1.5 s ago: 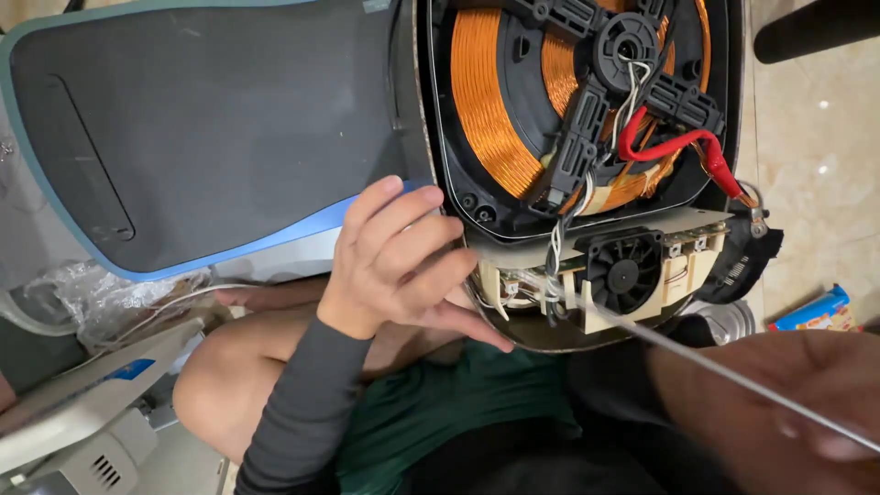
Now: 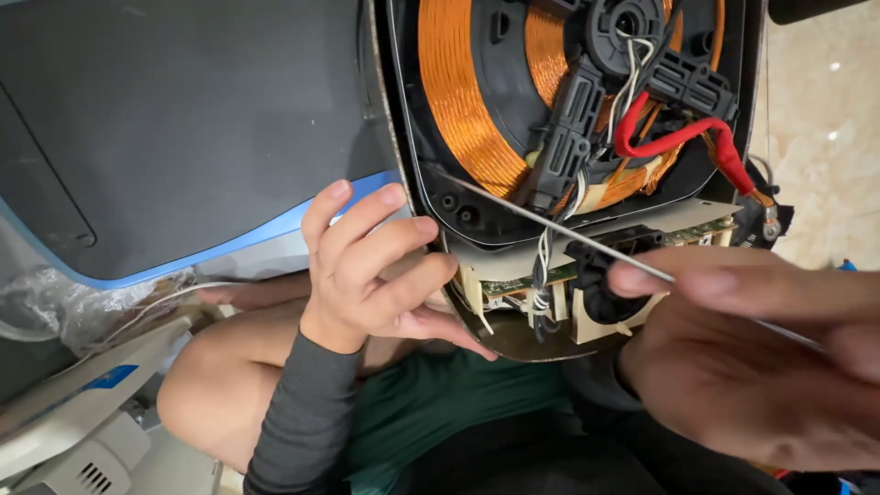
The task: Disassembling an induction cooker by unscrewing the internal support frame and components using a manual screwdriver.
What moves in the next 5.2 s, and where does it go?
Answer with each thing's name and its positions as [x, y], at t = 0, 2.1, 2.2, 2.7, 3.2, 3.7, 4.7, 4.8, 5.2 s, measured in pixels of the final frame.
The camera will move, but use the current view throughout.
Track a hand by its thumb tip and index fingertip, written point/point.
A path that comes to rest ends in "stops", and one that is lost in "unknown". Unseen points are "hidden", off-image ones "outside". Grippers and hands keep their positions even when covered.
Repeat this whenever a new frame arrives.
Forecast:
long screwdriver with yellow and red handle: [646, 269] [669, 307] [605, 337] [493, 355] [490, 370] [496, 372] [467, 364] [472, 367] [469, 360]
opened induction cooker with copper coil: [571, 138] [569, 124] [565, 129] [551, 131] [551, 152] [557, 161] [549, 149] [551, 146] [556, 146]
left hand: [505, 342]/[448, 259] [518, 337]/[454, 249] [514, 340]/[456, 249] [508, 327]/[447, 248] [506, 337]/[445, 254] [505, 341]/[447, 257] [501, 337]/[450, 255] [504, 337]/[450, 256] [502, 324]/[452, 267]
right hand: [734, 315]/[641, 286] [684, 292]/[805, 360] [626, 388]/[744, 438] [547, 472]/[542, 460] outside outside [455, 436]/[459, 462] [462, 434]/[461, 471] [464, 440]/[469, 474]

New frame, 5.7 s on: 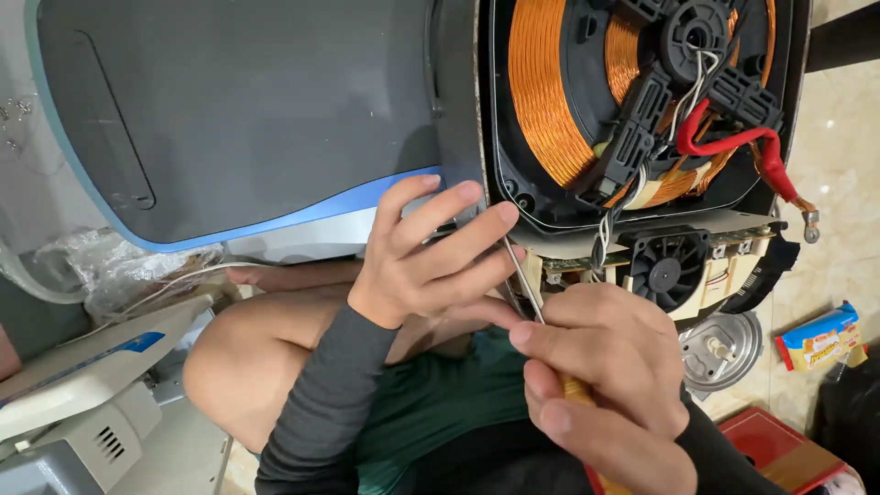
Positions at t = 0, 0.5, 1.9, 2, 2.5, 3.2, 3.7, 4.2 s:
long screwdriver with yellow and red handle: [539, 319] [553, 354] [539, 324] [538, 318] [603, 368] [710, 246] [730, 211] [711, 220]
left hand: [540, 309]/[519, 248] [548, 324]/[512, 250] [533, 318]/[509, 255] [531, 315]/[507, 257] [543, 329]/[517, 250] [538, 336]/[510, 263] stops
right hand: [527, 366]/[553, 402] [552, 441]/[548, 417] [529, 353]/[540, 383] [528, 343]/[537, 372] [740, 494]/[674, 474] [734, 274]/[787, 281] [664, 214]/[694, 205] [740, 214]/[735, 203]

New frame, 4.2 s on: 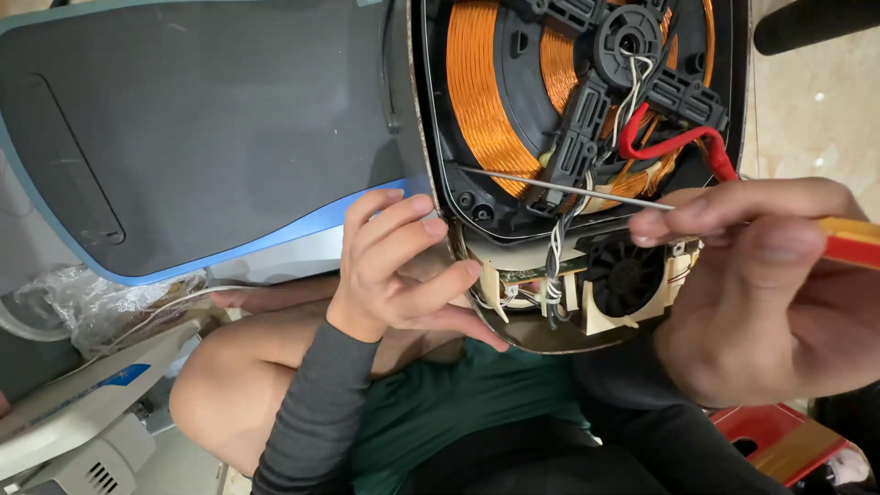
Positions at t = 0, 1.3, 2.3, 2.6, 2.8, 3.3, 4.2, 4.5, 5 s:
long screwdriver with yellow and red handle: [660, 206] [651, 192] [670, 197] [668, 223] [658, 211] [630, 245] [550, 338] [552, 351] [564, 351]
left hand: [516, 335]/[476, 262] [524, 322]/[479, 259] [516, 327]/[474, 253] [498, 320]/[469, 258] [497, 316]/[470, 261] [513, 330]/[474, 262] stops
right hand: [685, 199]/[682, 186] [604, 180]/[732, 153] [596, 286]/[627, 242] [619, 346]/[617, 308] [637, 364]/[622, 336] unknown

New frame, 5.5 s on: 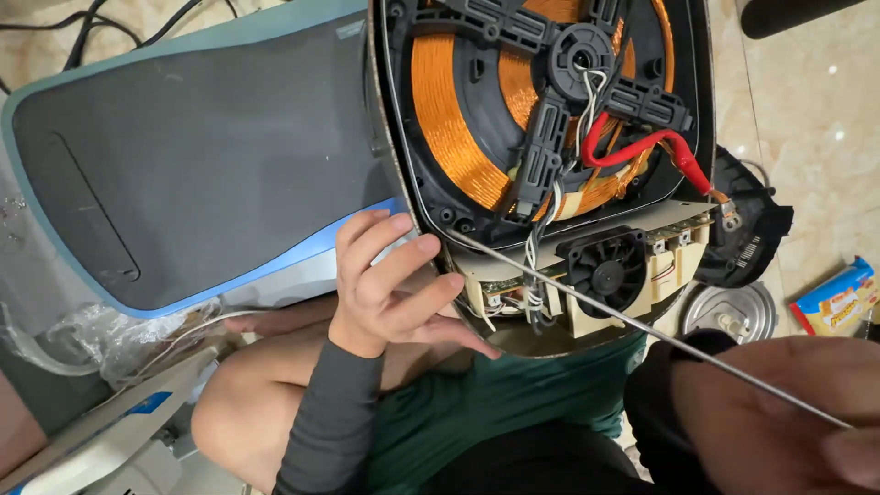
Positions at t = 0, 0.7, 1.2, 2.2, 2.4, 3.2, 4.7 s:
long screwdriver with yellow and red handle: [667, 340] [700, 258] [678, 264] [663, 231] [668, 237] [686, 227] [656, 252]
opened induction cooker with copper coil: [547, 154] [548, 143] [545, 152] [544, 156] [539, 156] [545, 156] [522, 160]
left hand: [506, 341]/[460, 273] [490, 307]/[444, 258] [388, 294]/[377, 308] [415, 307]/[399, 324] [407, 306]/[393, 324] [391, 297]/[386, 309] [335, 326]/[348, 332]
right hand: [869, 470]/[830, 455] [732, 281]/[842, 249] [642, 310]/[825, 262] [749, 281]/[876, 230] [752, 285]/outside [753, 259]/outside [717, 278]/[876, 235]

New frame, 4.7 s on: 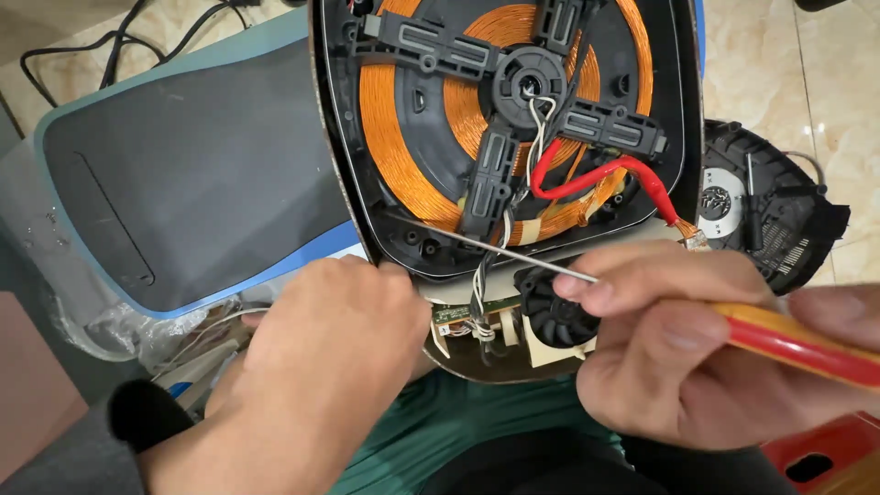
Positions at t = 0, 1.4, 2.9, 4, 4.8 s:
long screwdriver with yellow and red handle: [612, 285] [553, 304] [522, 282] [558, 286] [620, 328]
opened induction cooker with copper coil: [509, 168] [518, 164] [475, 185] [481, 174] [503, 159]
left hand: [314, 335]/[328, 341] [404, 302]/[396, 312] [379, 270]/[368, 222] [386, 263]/[380, 220] [392, 264]/[381, 230]
right hand: [685, 313]/[835, 292] [546, 299]/[642, 329] [523, 282]/[582, 283] [576, 296]/[651, 282] [651, 339]/[560, 319]

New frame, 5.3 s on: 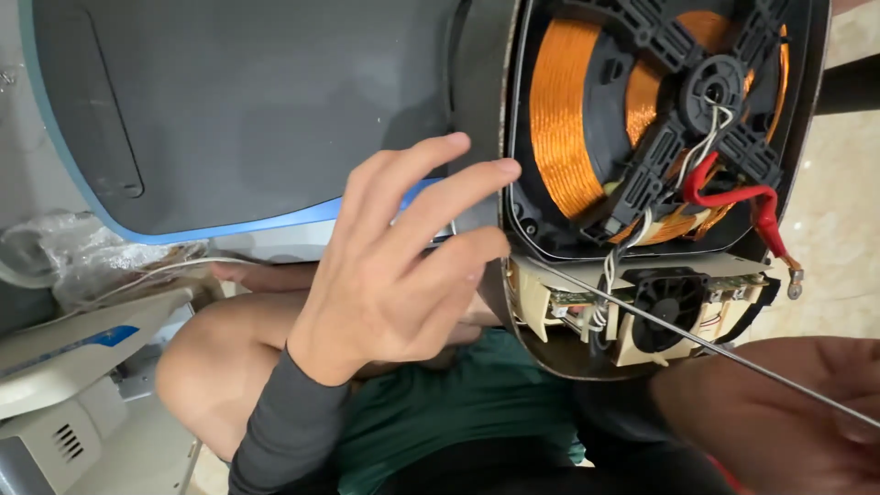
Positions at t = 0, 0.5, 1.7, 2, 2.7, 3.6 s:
long screwdriver with yellow and red handle: [715, 349] [679, 371] [767, 428] [742, 424] [679, 396] [665, 413]
opened induction cooker with copper coil: [646, 172] [641, 179] [629, 178] [636, 181] [622, 180] [631, 173]
left hand: [481, 264]/[495, 242] [500, 258]/[511, 232] [545, 250]/[522, 261] [514, 266]/[510, 257] [514, 230]/[510, 224] [513, 234]/[503, 233]
right hand: outside/[869, 446] [636, 394]/[765, 434] [743, 467]/[765, 450] [650, 421]/[683, 420] [643, 388]/[761, 417] outside/[737, 465]

